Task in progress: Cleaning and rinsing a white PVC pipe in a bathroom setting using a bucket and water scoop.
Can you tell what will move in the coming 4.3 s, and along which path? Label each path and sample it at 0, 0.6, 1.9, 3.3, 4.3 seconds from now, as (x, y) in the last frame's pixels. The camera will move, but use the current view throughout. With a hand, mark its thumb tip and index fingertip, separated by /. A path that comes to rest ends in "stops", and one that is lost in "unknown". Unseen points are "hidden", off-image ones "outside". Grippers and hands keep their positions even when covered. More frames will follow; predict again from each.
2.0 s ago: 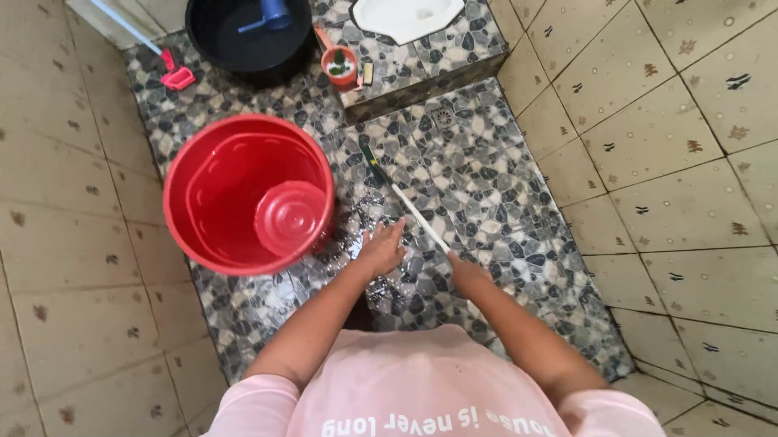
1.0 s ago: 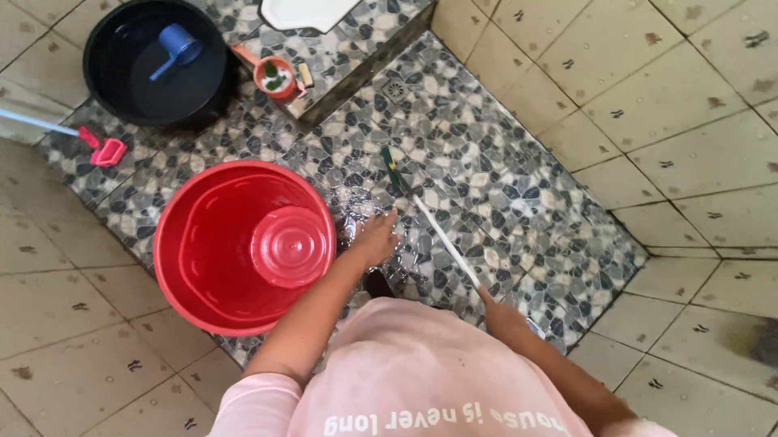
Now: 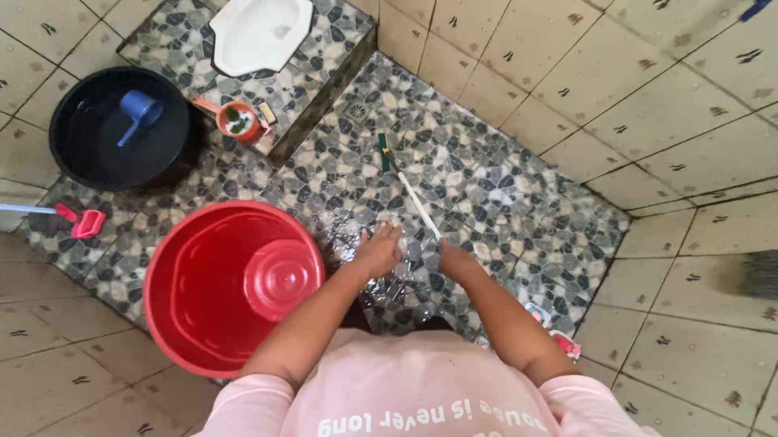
green scrub brush with long white handle: (412, 197) (379, 151) (294, 142) (303, 97) (221, 202)
left hand: (401, 254)/(399, 228) (354, 228)/(352, 206) (289, 212)/(276, 175) (287, 124)/(288, 119) (168, 234)/(178, 224)
right hand: (449, 259)/(444, 238) (408, 220)/(406, 199) (291, 183)/(289, 187) (303, 126)/(306, 134) (230, 232)/(237, 232)

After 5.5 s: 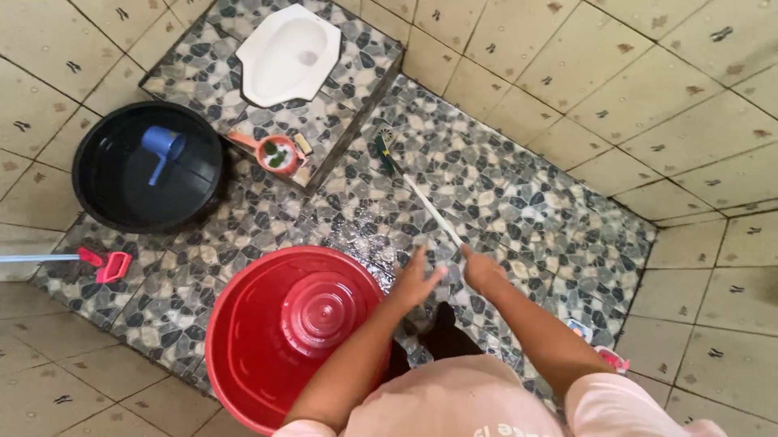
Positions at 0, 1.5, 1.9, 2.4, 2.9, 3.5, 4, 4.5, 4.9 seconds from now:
green scrub brush with long white handle: (422, 198) (461, 172) (456, 168) (438, 109) (439, 102) (477, 144) (497, 197) (482, 261) (463, 250)
left hand: (446, 268)/(423, 241) (424, 179)/(416, 189) (401, 174)/(405, 171) (409, 173)/(415, 165) (413, 182)/(421, 165) (445, 186)/(452, 177) (461, 233)/(470, 221) (463, 284)/(468, 271) (431, 301)/(436, 289)
right hand: (471, 265)/(464, 247) (511, 239)/(499, 221) (506, 245)/(491, 226) (472, 170)/(465, 158) (468, 165)/(471, 147) (503, 211)/(504, 206) (530, 288)/(526, 253) (536, 341)/(523, 315) (502, 334)/(496, 313)

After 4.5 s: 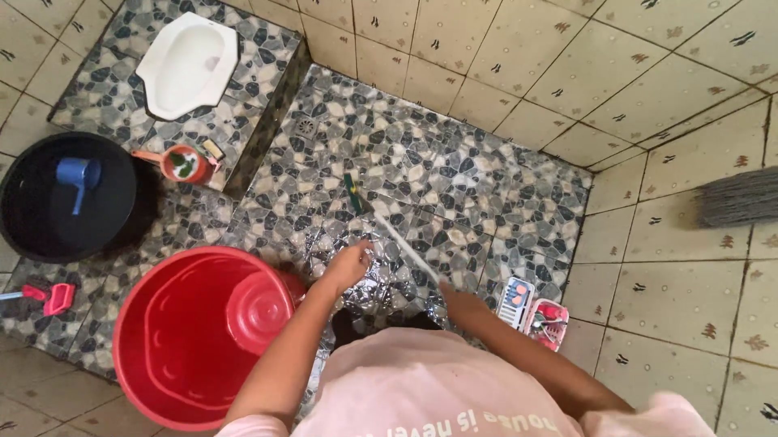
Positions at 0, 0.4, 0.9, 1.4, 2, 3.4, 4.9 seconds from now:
green scrub brush with long white handle: (396, 237) (374, 230) (365, 230) (400, 244) (450, 252) (482, 229) (476, 180)
left hand: (365, 260)/(371, 247) (338, 282)/(344, 270) (330, 288)/(334, 277) (349, 289)/(355, 277) (388, 296)/(396, 286) (438, 276)/(447, 266) (427, 218)/(446, 188)
right hand: (455, 303)/(443, 281) (421, 303)/(416, 284) (406, 303)/(402, 278) (432, 319)/(436, 301) (477, 348)/(478, 319) (495, 311)/(500, 297) (485, 242)/(488, 240)

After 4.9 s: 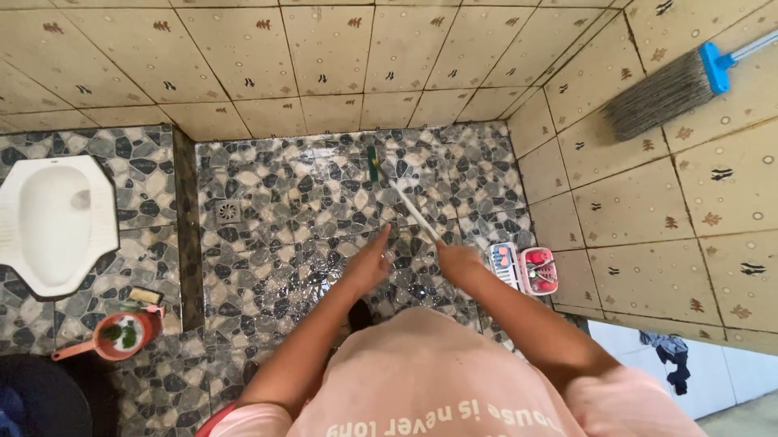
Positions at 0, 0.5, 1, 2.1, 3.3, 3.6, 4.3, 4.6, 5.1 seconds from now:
green scrub brush with long white handle: (405, 200) (394, 191) (378, 188) (416, 212) (478, 168) (455, 213) (442, 199) (457, 175) (412, 181)
left hand: (382, 261)/(384, 224) (385, 260)/(387, 231) (378, 263)/(377, 226) (417, 239)/(414, 248) (469, 226)/(473, 186) (411, 225)/(427, 203) (394, 213)/(408, 197) (390, 223)/(405, 209) (392, 220)/(404, 208)
right hand: (445, 254)/(444, 248) (438, 241)/(430, 230) (398, 242)/(394, 237) (437, 259)/(432, 258) (469, 221)/(470, 213) (458, 308)/(462, 285) (440, 272)/(446, 256) (456, 225)/(456, 221) (443, 262)/(437, 234)

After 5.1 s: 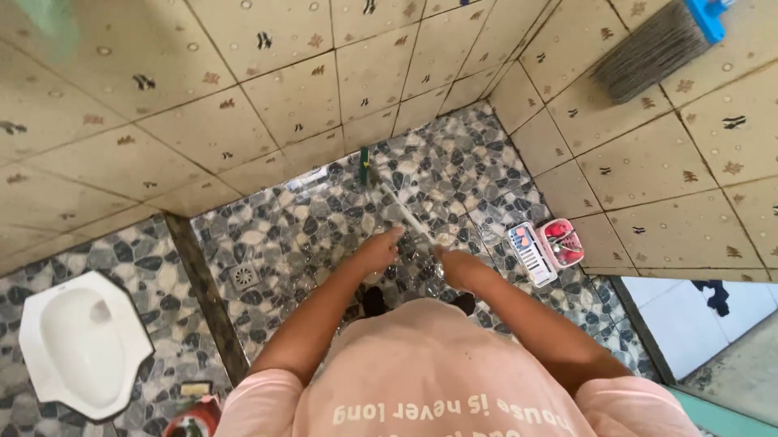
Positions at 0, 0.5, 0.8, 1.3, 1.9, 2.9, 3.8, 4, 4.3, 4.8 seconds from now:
green scrub brush with long white handle: (400, 205) (333, 209) (317, 197) (249, 204) (346, 138) (282, 237) (307, 320) (282, 331) (313, 359) (333, 407)
left hand: (393, 250)/(401, 232) (353, 258)/(354, 237) (311, 258)/(309, 241) (312, 244)/(303, 227) (345, 211)/(330, 199) (357, 303)/(339, 290) (365, 369)/(346, 366) (369, 372)/(349, 364) (371, 406)/(351, 396) outside
right hand: (455, 276)/(440, 249) (414, 220)/(390, 214) (401, 191)/(384, 188) (307, 194)/(318, 190) (437, 112)/(404, 111) (352, 218)/(335, 217) (367, 280)/(359, 273) (326, 303)/(341, 288) (380, 309)/(354, 316) (398, 354)/(374, 363)

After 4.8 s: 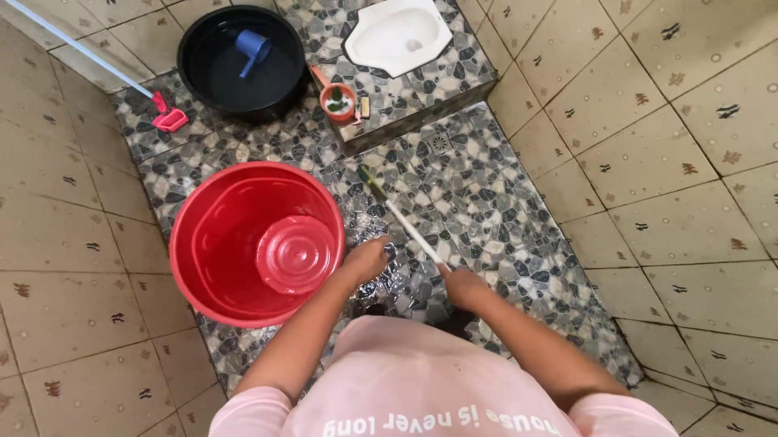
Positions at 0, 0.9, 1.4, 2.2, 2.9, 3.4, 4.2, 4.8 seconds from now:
green scrub brush with long white handle: (404, 221) (365, 216) (362, 229) (438, 249) (442, 291) (415, 302) (381, 340) (375, 357)
left hand: (384, 255)/(390, 239) (363, 280)/(366, 262) (367, 283)/(374, 266) (410, 288)/(413, 257) (383, 313)/(383, 284) (380, 353)/(384, 323) (328, 361)/(336, 333) (328, 360)/(342, 336)
right hand: (455, 280)/(440, 258) (417, 270)/(404, 255) (425, 293)/(408, 271) (488, 349)/(478, 323) (467, 389)/(463, 356) (438, 392)/(436, 360) outside/(405, 415) outside

